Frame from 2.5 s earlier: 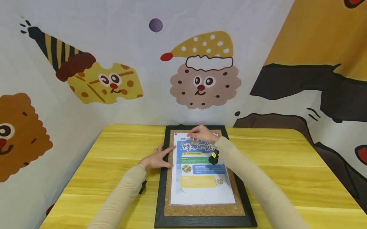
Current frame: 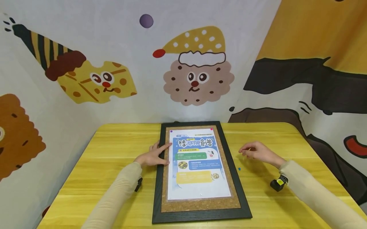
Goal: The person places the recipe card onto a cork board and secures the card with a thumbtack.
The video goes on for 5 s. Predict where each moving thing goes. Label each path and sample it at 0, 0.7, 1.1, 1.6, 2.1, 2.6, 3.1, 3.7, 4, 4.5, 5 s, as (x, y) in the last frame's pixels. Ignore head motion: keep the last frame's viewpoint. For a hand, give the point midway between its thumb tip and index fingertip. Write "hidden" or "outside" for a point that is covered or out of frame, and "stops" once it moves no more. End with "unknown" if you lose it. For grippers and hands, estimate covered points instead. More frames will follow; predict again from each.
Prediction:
white thumbtack: (250, 158) (250, 158) (250, 158) (250, 158) (251, 158) (252, 155) (252, 150) (251, 146) (248, 148) (241, 151) (232, 155)
right hand: (243, 152) (252, 156) (253, 157) (252, 157) (251, 157) (253, 154) (253, 149) (251, 145) (249, 147) (241, 150) (232, 156)

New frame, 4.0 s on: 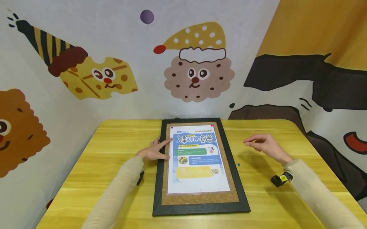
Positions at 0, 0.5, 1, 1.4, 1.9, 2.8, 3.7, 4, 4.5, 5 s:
white thumbtack: (248, 144) (240, 147) (231, 151) (227, 153) (217, 153) (205, 160) (184, 171) (179, 174) (173, 181) (170, 186)
right hand: (248, 143) (241, 147) (231, 152) (226, 153) (218, 154) (205, 162) (184, 171) (179, 176) (173, 183) (171, 188)

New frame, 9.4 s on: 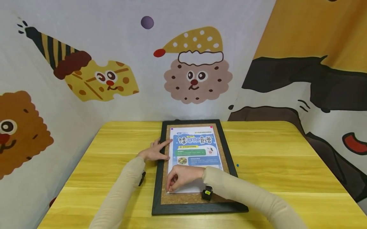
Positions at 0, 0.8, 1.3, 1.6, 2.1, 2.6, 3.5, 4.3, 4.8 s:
right hand: (169, 192) (172, 185) (183, 181) (193, 180) (205, 173) (219, 171) (238, 155) (241, 163) (238, 165)

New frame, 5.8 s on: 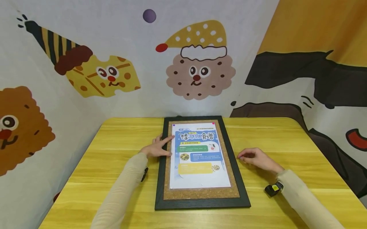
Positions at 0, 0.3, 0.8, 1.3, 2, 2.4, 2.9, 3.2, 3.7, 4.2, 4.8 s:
blue thumbtack: (241, 158) (242, 157) (240, 157) (236, 161) (232, 164) (231, 169) (230, 173) (228, 179) (229, 182) stops
right hand: (241, 159) (241, 159) (240, 159) (235, 164) (231, 167) (230, 170) (230, 176) (230, 180) (229, 184) stops

